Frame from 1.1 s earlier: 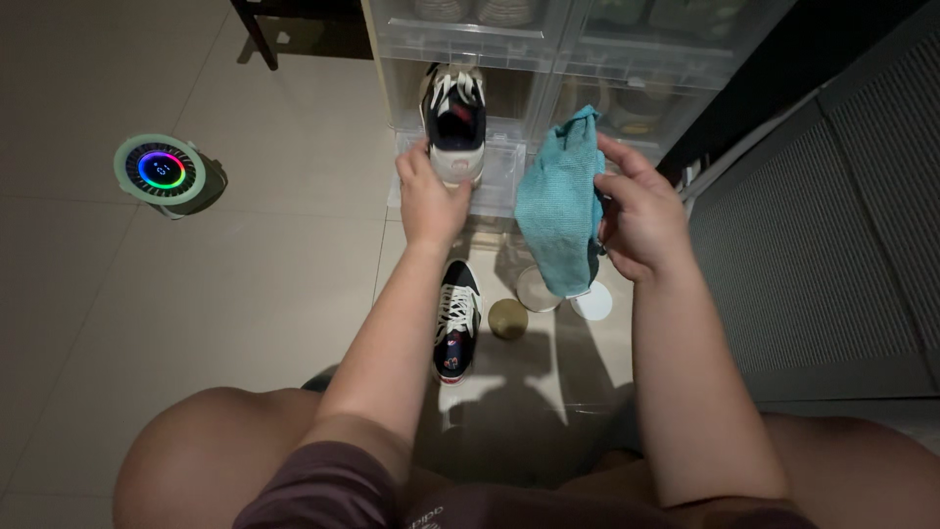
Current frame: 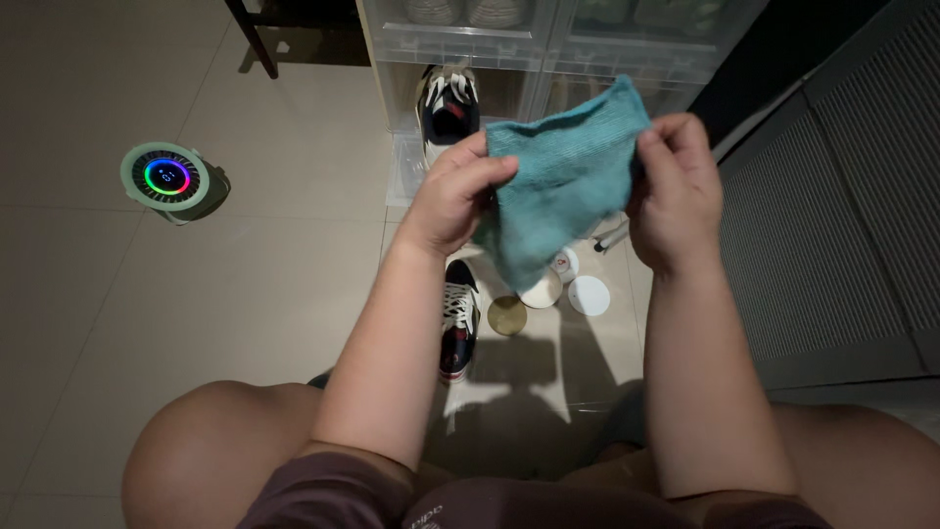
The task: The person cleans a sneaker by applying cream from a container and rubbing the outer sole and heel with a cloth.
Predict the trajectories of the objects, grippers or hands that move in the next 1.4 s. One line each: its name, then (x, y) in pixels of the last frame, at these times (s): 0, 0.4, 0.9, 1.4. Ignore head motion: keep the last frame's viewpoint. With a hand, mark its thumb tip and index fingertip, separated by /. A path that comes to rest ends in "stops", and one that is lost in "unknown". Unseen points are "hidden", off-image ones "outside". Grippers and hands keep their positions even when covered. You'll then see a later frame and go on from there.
teal cleaning cloth: (558, 176) (570, 172) (578, 151) (539, 201)
left hand: (509, 163)/(529, 138) (482, 175)/(473, 112) (460, 126)/(448, 83) (447, 170)/(433, 160)
right hand: (648, 138)/(646, 143) (732, 117)/(712, 116) (711, 164)/(734, 82) (638, 197)/(649, 157)

